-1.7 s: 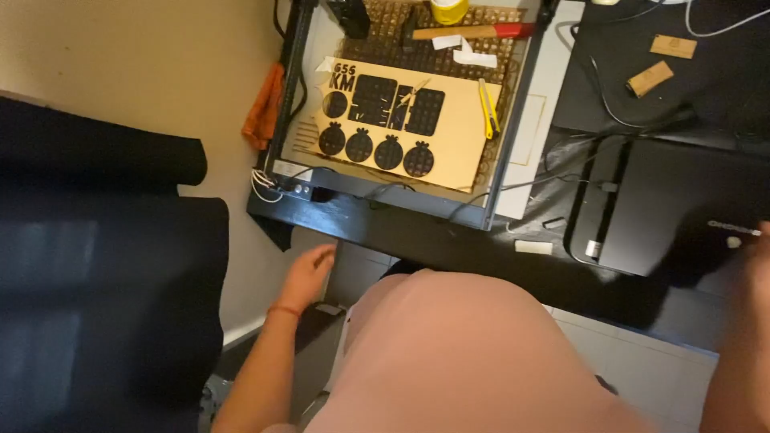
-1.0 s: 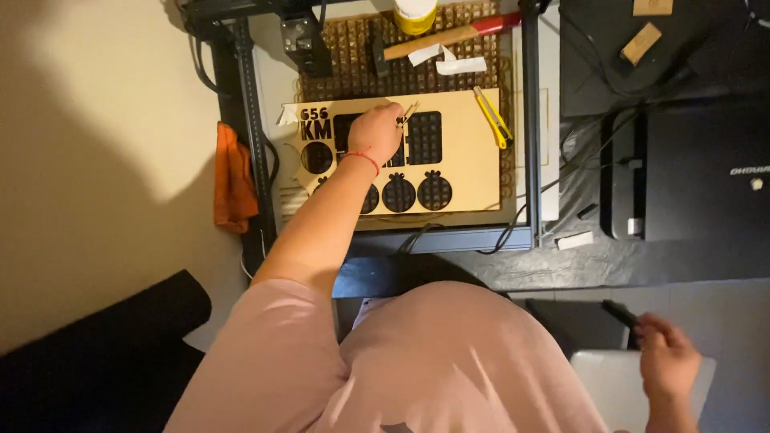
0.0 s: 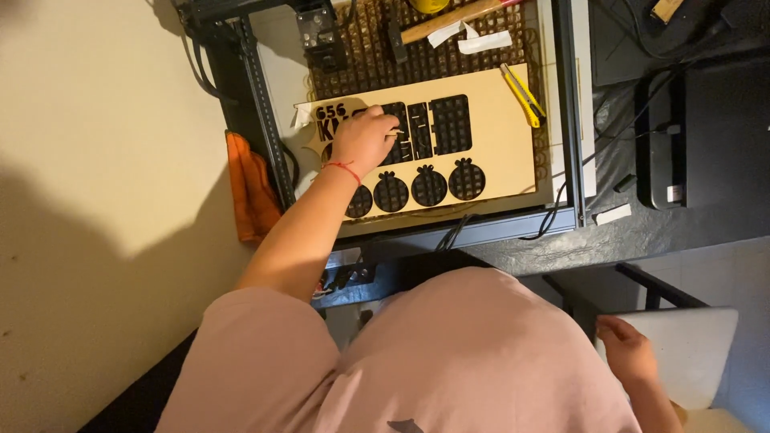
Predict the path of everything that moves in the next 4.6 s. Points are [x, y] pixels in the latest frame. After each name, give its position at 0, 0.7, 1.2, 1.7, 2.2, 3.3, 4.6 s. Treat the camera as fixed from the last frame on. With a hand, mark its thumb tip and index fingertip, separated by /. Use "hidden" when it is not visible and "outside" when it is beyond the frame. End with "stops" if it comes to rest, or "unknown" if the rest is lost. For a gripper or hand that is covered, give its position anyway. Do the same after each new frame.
bunch of small wood scraps: [393, 132] [376, 142] [362, 150] [377, 160] [343, 143] [365, 123] [411, 141]
left hand: [388, 134]/[388, 139] [378, 119]/[382, 125] [367, 153]/[364, 145] [376, 162]/[379, 157] [341, 154]/[350, 145] [369, 123]/[374, 133] [389, 129]/[397, 141]
right hand: [601, 329]/[598, 321] [595, 331]/[590, 324] [589, 330]/[585, 324] [587, 333]/[583, 326] [585, 328]/[580, 320] [579, 320]/[573, 311] [579, 320]/[575, 312]

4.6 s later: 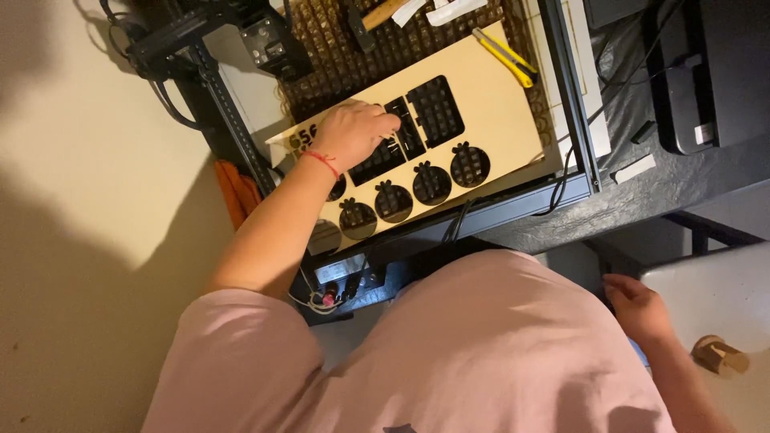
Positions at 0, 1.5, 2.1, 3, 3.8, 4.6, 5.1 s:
laser-cut plywood sheet: [405, 138] [526, 202] outside [707, 76] [645, 51] stops
bunch of small wood scraps: [392, 136] [514, 177] [394, 109] [408, 89] hidden [379, 86] [383, 100]
left hand: [367, 128]/[378, 139] [493, 142]/[515, 168] [397, 113]/[400, 110] [404, 92]/[394, 101] [376, 58]/[371, 76] [375, 91]/[378, 79] [379, 99]/[377, 102]
right hand: [611, 289]/[605, 280] [669, 270]/[649, 254] outside [718, 149]/[693, 152] [431, 141]/[420, 125] [463, 135]/[460, 119] [522, 126]/[520, 112]

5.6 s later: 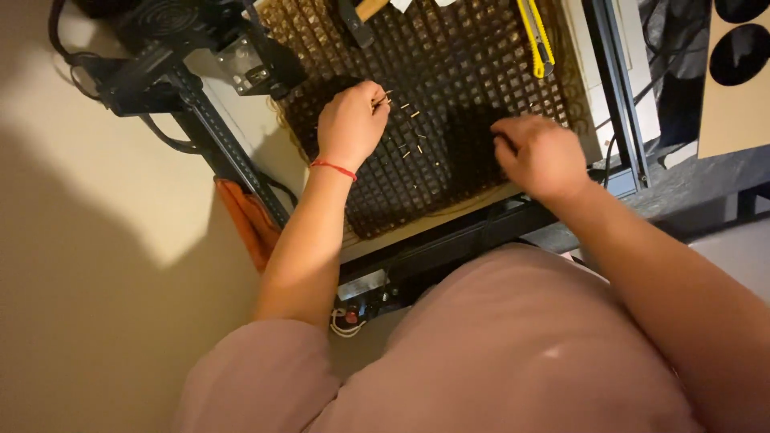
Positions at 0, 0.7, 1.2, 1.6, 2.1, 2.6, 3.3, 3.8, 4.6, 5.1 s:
bunch of small wood scraps: [380, 101] [336, 137] [399, 117] [405, 120] [328, 136] [358, 143] [397, 152] [276, 151] [302, 131] [306, 127]
left hand: [384, 110]/[381, 112] [356, 144]/[347, 143] [397, 111]/[397, 99] [392, 115]/[396, 117] [338, 144]/[341, 139] [384, 142]/[370, 152] [393, 151]/[390, 155] [289, 162]/[287, 152] [311, 127]/[307, 135] [311, 129]/[309, 138]
right hand: [494, 141]/[495, 126] [419, 143]/[426, 138] [460, 133]/[451, 127] [431, 126]/[423, 118] [414, 117]/[420, 122] [448, 130]/[443, 120] [414, 143]/[408, 130] [407, 134]/[408, 133] [442, 163]/[433, 149] [421, 155]/[419, 152]

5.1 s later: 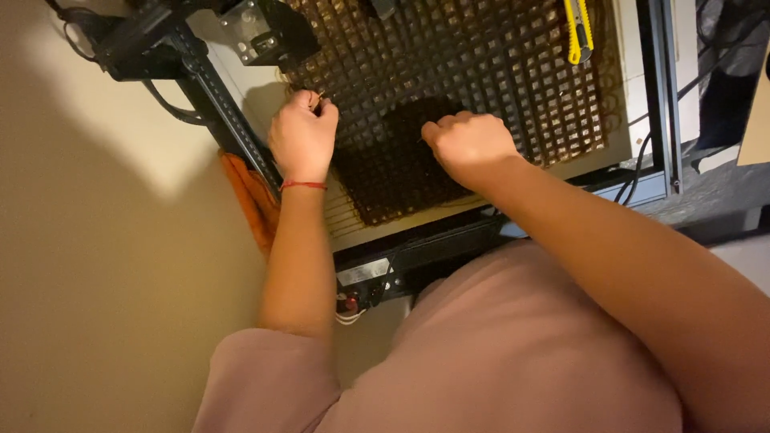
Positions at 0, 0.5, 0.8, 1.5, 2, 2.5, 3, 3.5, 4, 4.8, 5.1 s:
bunch of small wood scraps: [319, 102] [342, 137] [359, 124] [421, 145] [367, 135] [457, 209] [468, 175] [506, 181] [590, 181] [616, 211] [618, 216]
left hand: [324, 106]/[321, 115] [351, 142]/[349, 144] [386, 132]/[381, 133] [418, 149]/[417, 148] [384, 147]/[384, 147] [467, 215]/[466, 215] [475, 193]/[493, 168] [485, 201]/[502, 131] [478, 146]/[477, 129] [479, 152]/[478, 154] [488, 153]/[486, 155]
right hand: [439, 141]/[437, 137] [483, 125]/[476, 135] [433, 150]/[430, 148] [518, 144]/[496, 140] [460, 151]/[459, 158] [485, 170]/[472, 193] [490, 158]/[462, 168] [520, 148]/[489, 169] [619, 146]/[575, 162] [641, 183]/[597, 191] [644, 188]/[600, 195]

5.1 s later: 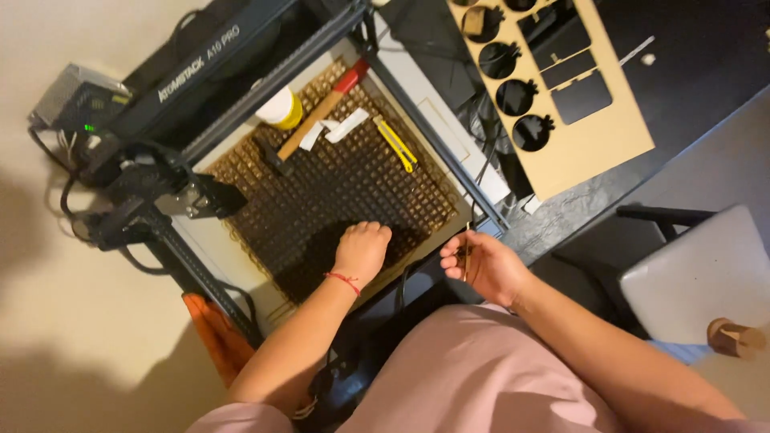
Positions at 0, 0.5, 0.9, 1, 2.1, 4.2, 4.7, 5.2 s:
bunch of small wood scraps: [464, 255] [467, 259] [492, 262] [501, 262] [757, 222] outside hidden hidden
left hand: [380, 241]/[380, 242] [384, 247]/[382, 239] [382, 245]/[378, 245] [384, 245]/[380, 248] outside unknown
right hand: [469, 232]/[448, 244] [469, 233]/[449, 247] [497, 234]/[475, 248] [508, 236]/[485, 248] [738, 206]/[726, 225] outside unknown

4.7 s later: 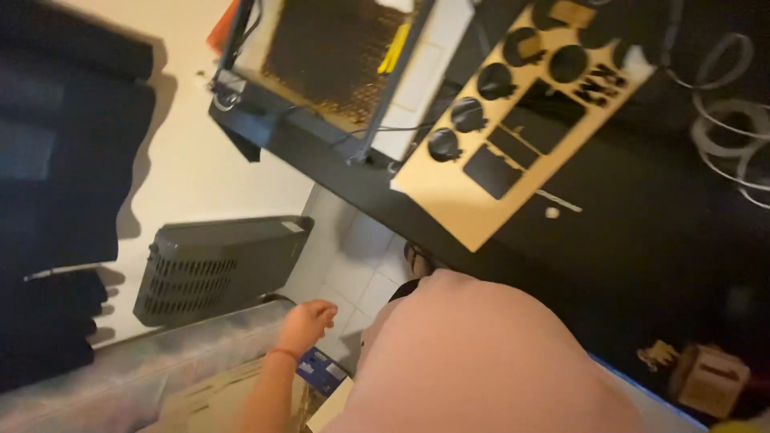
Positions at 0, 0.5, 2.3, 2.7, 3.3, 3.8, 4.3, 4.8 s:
black laser head on gantry rail: outside outside outside outside outside outside outside [257, 24]
left hand: [331, 312]/[333, 319] [257, 297]/[257, 309] outside outside outside outside outside [226, 12]/outside

